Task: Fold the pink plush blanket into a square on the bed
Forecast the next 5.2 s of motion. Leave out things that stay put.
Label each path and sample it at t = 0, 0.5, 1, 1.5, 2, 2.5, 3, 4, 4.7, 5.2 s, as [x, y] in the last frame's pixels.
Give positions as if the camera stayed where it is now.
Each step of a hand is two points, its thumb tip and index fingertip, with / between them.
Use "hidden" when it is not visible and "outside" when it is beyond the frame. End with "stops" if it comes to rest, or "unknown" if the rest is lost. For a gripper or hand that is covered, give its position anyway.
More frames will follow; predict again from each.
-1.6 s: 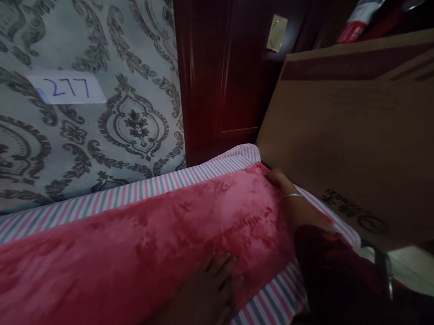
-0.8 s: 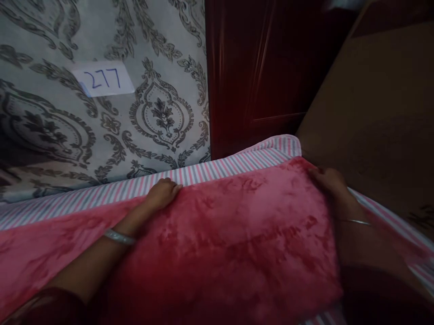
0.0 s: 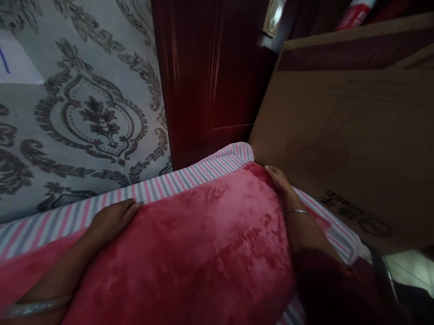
pink plush blanket: [163, 262] [165, 256] [166, 253] [166, 256] [172, 253] [174, 248] [169, 248] [161, 258] [127, 305] outside
left hand: [139, 205]/[135, 215] [137, 205]/[134, 213] [138, 203]/[135, 212] [140, 204]/[135, 212] [141, 204]/[136, 216] [142, 203]/[136, 216] [141, 205]/[136, 215] [141, 206]/[134, 216] [142, 205]/[136, 211] outside
right hand: [262, 166]/[263, 173] [257, 174]/[261, 179] [260, 168]/[259, 176] [260, 172]/[259, 170] [270, 174]/[274, 185] [284, 195]/[290, 199] [248, 163]/[252, 164] [238, 170]/[237, 165] unknown

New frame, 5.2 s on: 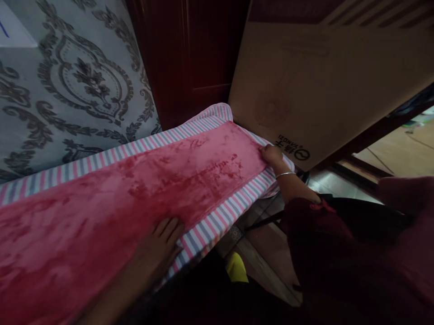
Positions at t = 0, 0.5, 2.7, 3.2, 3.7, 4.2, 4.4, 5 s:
pink plush blanket: [108, 221] [96, 233] [49, 297] [57, 285] outside outside outside outside
left hand: [178, 240]/[184, 226] [165, 243]/[177, 231] unknown

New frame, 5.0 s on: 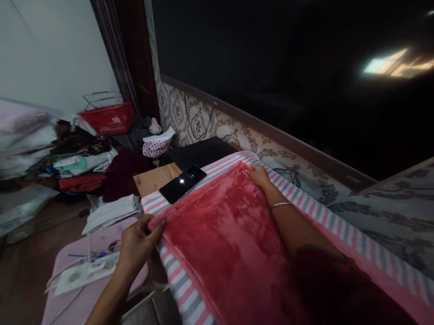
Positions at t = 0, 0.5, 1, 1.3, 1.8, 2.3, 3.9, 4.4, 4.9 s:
pink plush blanket: [261, 266] [292, 296] [289, 292] outside stops
left hand: [164, 220]/[158, 228] [174, 218]/[162, 230] [165, 215]/[159, 213] [250, 212]/[247, 186] [255, 191]/[251, 177] [261, 187]/[254, 171] outside/[413, 281] unknown
right hand: [244, 171]/[247, 175] [265, 185]/[269, 192] [264, 189]/[265, 179] [269, 249]/[267, 221] [316, 298]/[316, 263] [338, 317]/[333, 278] unknown

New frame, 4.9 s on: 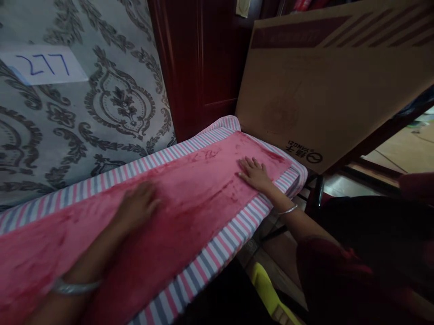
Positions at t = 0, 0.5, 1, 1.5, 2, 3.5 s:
right hand: [238, 173]/[238, 162] [233, 181]/[235, 167] [232, 181]/[234, 167] [233, 176]/[235, 164] [250, 157]/[255, 151] [253, 157]/[258, 152]

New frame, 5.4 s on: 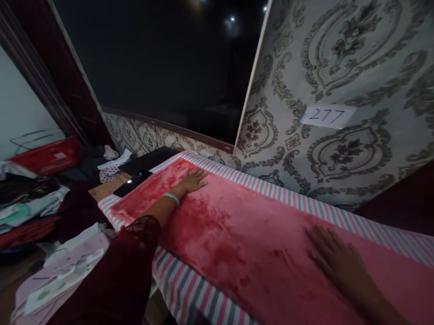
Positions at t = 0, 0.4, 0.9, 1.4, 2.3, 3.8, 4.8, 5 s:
pink plush blanket: [285, 248] [285, 248] [285, 248] [284, 255] [363, 295] [374, 310] [385, 320] [373, 308]
left hand: [207, 183]/[207, 174] [191, 165]/[191, 162] unknown
right hand: [310, 250]/[305, 230] [307, 254]/[304, 229] [307, 245]/[302, 227] [305, 243]/[301, 226] [300, 236]/[298, 221] [264, 215]/[270, 203] [277, 199]/[286, 191] [283, 202]/[285, 191]

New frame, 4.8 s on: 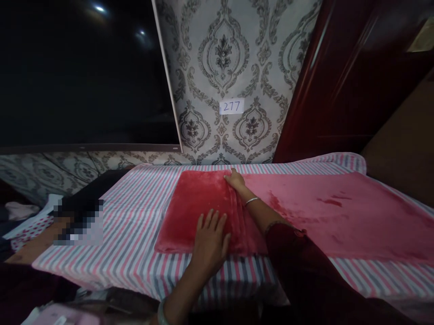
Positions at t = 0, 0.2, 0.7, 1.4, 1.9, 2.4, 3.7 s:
pink plush blanket: [288, 212] [287, 211] [284, 215] [284, 215] [284, 215] [284, 215] [261, 205]
left hand: [227, 237]/[229, 219] [234, 244]/[233, 222] [205, 194]/[206, 185] [204, 186]/[198, 178] [204, 194]/[198, 184] [202, 214]/[196, 197] [175, 235]/[160, 224]
right hand: [226, 176]/[231, 169] [231, 177]/[230, 169] [215, 184]/[219, 174] [213, 191]/[219, 181] [214, 190]/[220, 181] [213, 194]/[218, 183] [187, 190]/[170, 190]

